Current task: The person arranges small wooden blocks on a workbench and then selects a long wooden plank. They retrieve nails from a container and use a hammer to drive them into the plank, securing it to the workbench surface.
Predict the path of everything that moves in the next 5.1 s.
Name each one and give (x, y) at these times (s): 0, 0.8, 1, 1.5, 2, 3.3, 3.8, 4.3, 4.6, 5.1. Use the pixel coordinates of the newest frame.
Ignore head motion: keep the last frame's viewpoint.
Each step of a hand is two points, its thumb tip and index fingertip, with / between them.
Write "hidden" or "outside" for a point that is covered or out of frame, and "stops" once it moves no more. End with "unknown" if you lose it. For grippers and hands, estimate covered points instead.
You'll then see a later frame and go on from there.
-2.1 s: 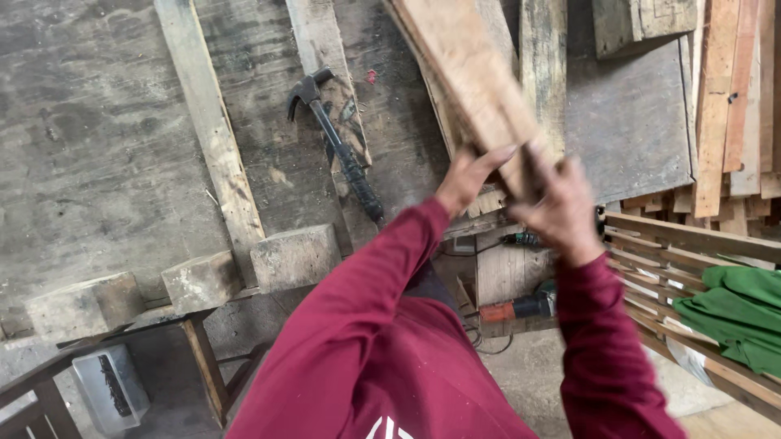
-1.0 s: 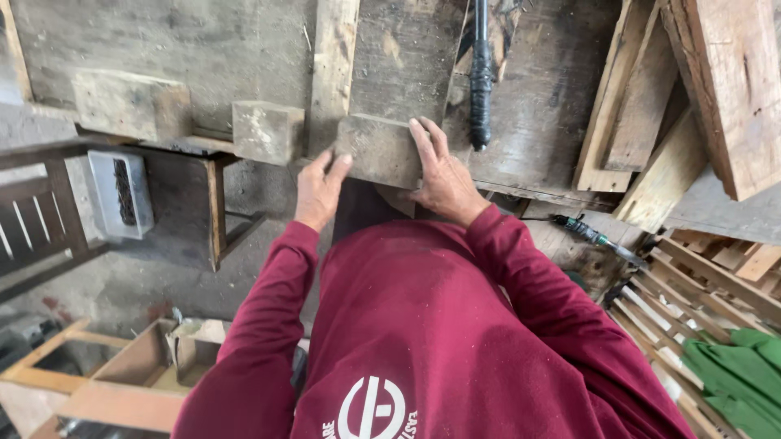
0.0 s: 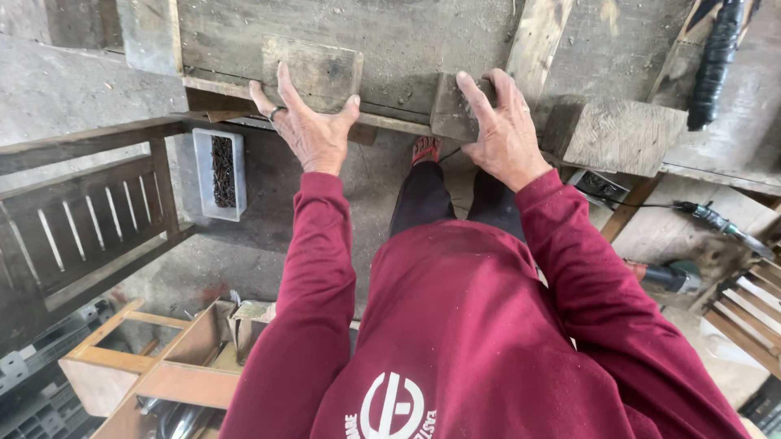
orange-brown plank with dark streak: outside outside outside outside (763, 77) (565, 124) (564, 126) (541, 127) (527, 124) (525, 118)
gray rectangular wooden block: (613, 135) (613, 135) (613, 135) (613, 135) (613, 135) (698, 141) (699, 138) (717, 115) (718, 115) (735, 112)
small paint-speckled wooden block: (464, 107) (622, 115) (622, 115) (622, 115) (622, 115) hidden hidden hidden hidden hidden
pale rectangular wooden block: (311, 76) (512, 78) stops
left hand: (358, 102)/(276, 63) outside outside outside outside (661, 179)/(725, 115) (664, 180)/(730, 123) (654, 183)/(730, 119) (606, 173)/(676, 101) (609, 173)/(669, 101)
right hand: (468, 149)/(463, 76) outside outside outside outside (671, 185)/(749, 112) (667, 181)/(744, 111) (723, 164)/(720, 148) (717, 161)/(714, 154) (731, 161)/(726, 153)

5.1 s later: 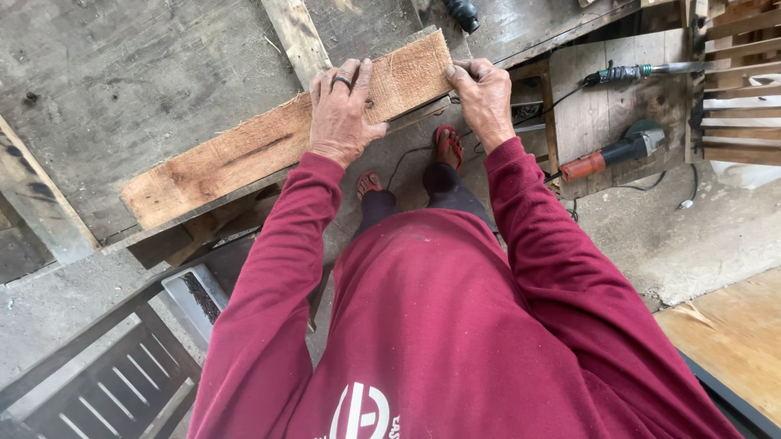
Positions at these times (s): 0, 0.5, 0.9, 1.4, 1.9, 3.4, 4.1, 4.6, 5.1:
orange-brown plank with dark streak: (289, 133) (282, 150) outside stops
bunch of dark nails: hidden hidden hidden hidden hidden (169, 316) (189, 317) (183, 323) (176, 324)
left hand: (386, 132)/(363, 60) (386, 141)/(356, 60) (403, 221)/(395, 215) outside unknown
right hand: (450, 69)/(451, 65) (443, 74)/(443, 67) (405, 217)/(396, 210) (302, 286)/(298, 277) (139, 340)/(132, 340) (168, 318)/(159, 317) (179, 309)/(165, 308) (150, 307)/(151, 306) (151, 317)/(154, 315)

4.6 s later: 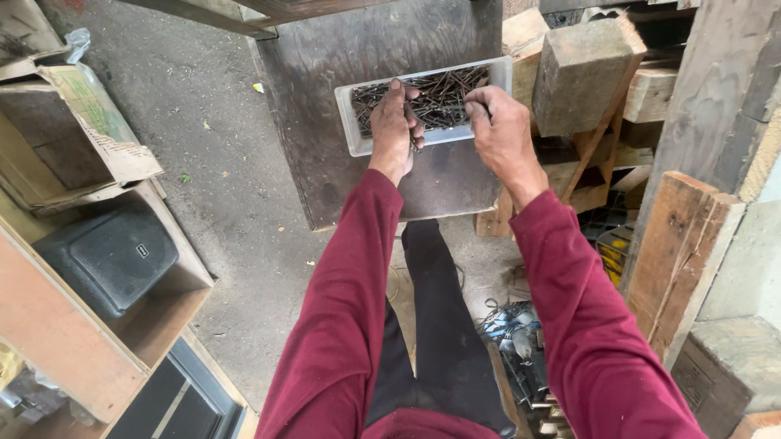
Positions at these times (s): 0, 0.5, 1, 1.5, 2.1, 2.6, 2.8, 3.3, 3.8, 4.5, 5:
bunch of dark nails: (410, 119) (419, 128) (414, 138) (423, 140) (525, 326) outside outside outside outside outside outside
left hand: (396, 82)/(414, 99) (406, 87)/(422, 109) (385, 97)/(409, 107) (406, 102)/(423, 99) (520, 272)/(535, 301) outside outside outside outside outside outside
right hand: (470, 106)/(469, 102) (452, 106)/(445, 91) (445, 120)/(446, 115) (453, 147)/(453, 135) (553, 335)/(553, 316) outside outside outside outside outside outside

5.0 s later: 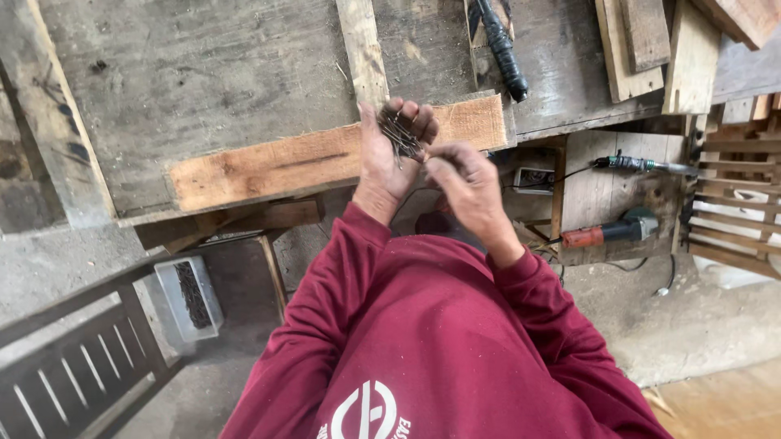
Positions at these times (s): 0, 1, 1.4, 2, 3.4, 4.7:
bunch of dark nails: (399, 132) (467, 135) (468, 117) (468, 109) (407, 22) (421, 86)
left hand: (355, 97)/(396, 103) (462, 95)/(475, 110) (454, 72)/(474, 89) (443, 59)/(456, 77) outside (428, 40)/(440, 60)
right hand: (436, 159)/(433, 149) (496, 113)/(497, 110) (500, 99)/(500, 97) (484, 108)/(491, 103) (436, 14)/(426, 20) (466, 46)/(469, 27)

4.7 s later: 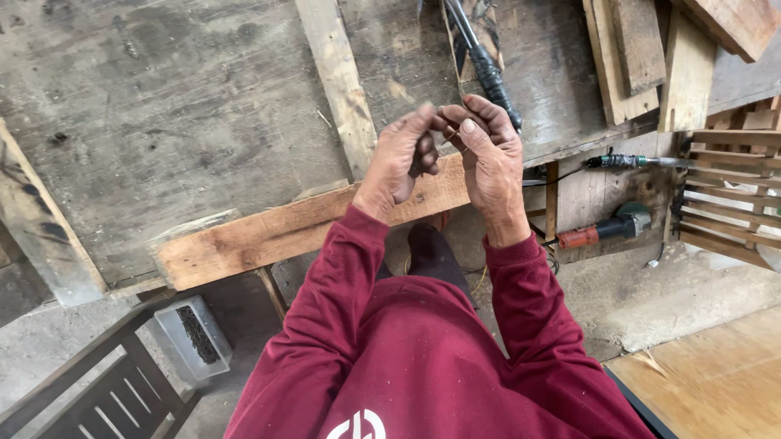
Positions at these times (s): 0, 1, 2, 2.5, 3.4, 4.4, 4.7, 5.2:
claw hammer with black grip: (480, 57) (500, 60) (518, 260) (523, 249) (523, 248) (525, 249) (737, 366) (534, 240)
bunch of dark nails: (421, 154) (444, 172) (481, 181) (481, 180) (442, 149) (441, 145) (439, 145) (447, 150)
left hand: (424, 108)/(439, 124) (465, 165)/(458, 162) (497, 181)/(495, 174) (499, 182)/(499, 175) (454, 144)/(454, 138) (454, 138)/(449, 118) (457, 140)/(452, 139) (457, 134)/(451, 142)
right hand: (469, 121)/(470, 98) (508, 110)/(512, 99) (495, 289)/(502, 284) (520, 287)/(519, 288) (522, 273)/(515, 281) (522, 273)/(516, 276) (614, 353)/(612, 311) (524, 275)/(519, 278)

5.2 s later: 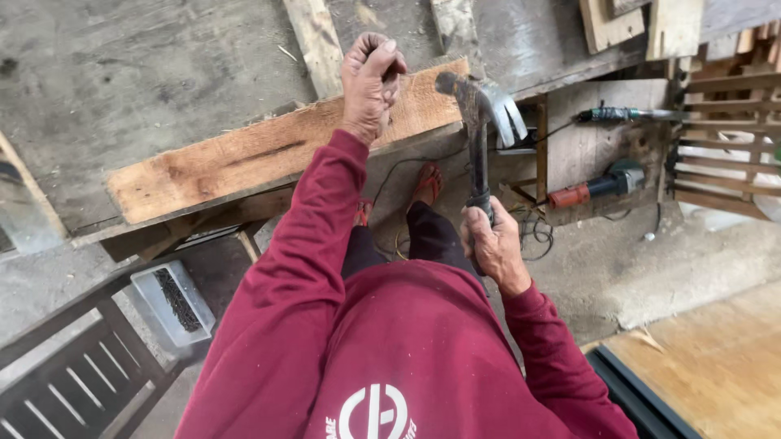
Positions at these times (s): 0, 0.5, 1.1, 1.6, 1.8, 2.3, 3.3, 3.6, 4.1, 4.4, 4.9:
claw hammer with black grip: (478, 171) (469, 180) (464, 178) (456, 168) (502, 156) (590, 121) (507, 106) (466, 157) (401, 179) (248, 206) (95, 106)
bunch of dark nails: (383, 71) (381, 145) (379, 109) (383, 114) (365, 102) (336, 87) (318, 95) (312, 111) hidden hidden hidden
left hand: (391, 52)/(387, 61) (376, 119)/(380, 133) (401, 104)/(394, 96) (402, 110)/(399, 107) (384, 97)/(386, 90) (343, 73)/(347, 79) (327, 82)/(336, 86) (306, 92)/(305, 79) (233, 135)/(246, 132) (158, 233)/(177, 238) (84, 226)/(60, 221)
right hand: (470, 210)/(467, 217) (468, 217)/(469, 224) (463, 214)/(469, 218) (467, 207)/(472, 208) (510, 204)/(493, 203) (568, 164)/(543, 167) (529, 173)/(521, 172) (484, 187)/(481, 185) (420, 219)/(431, 219) (283, 240)/(294, 221) (139, 143)/(129, 96)

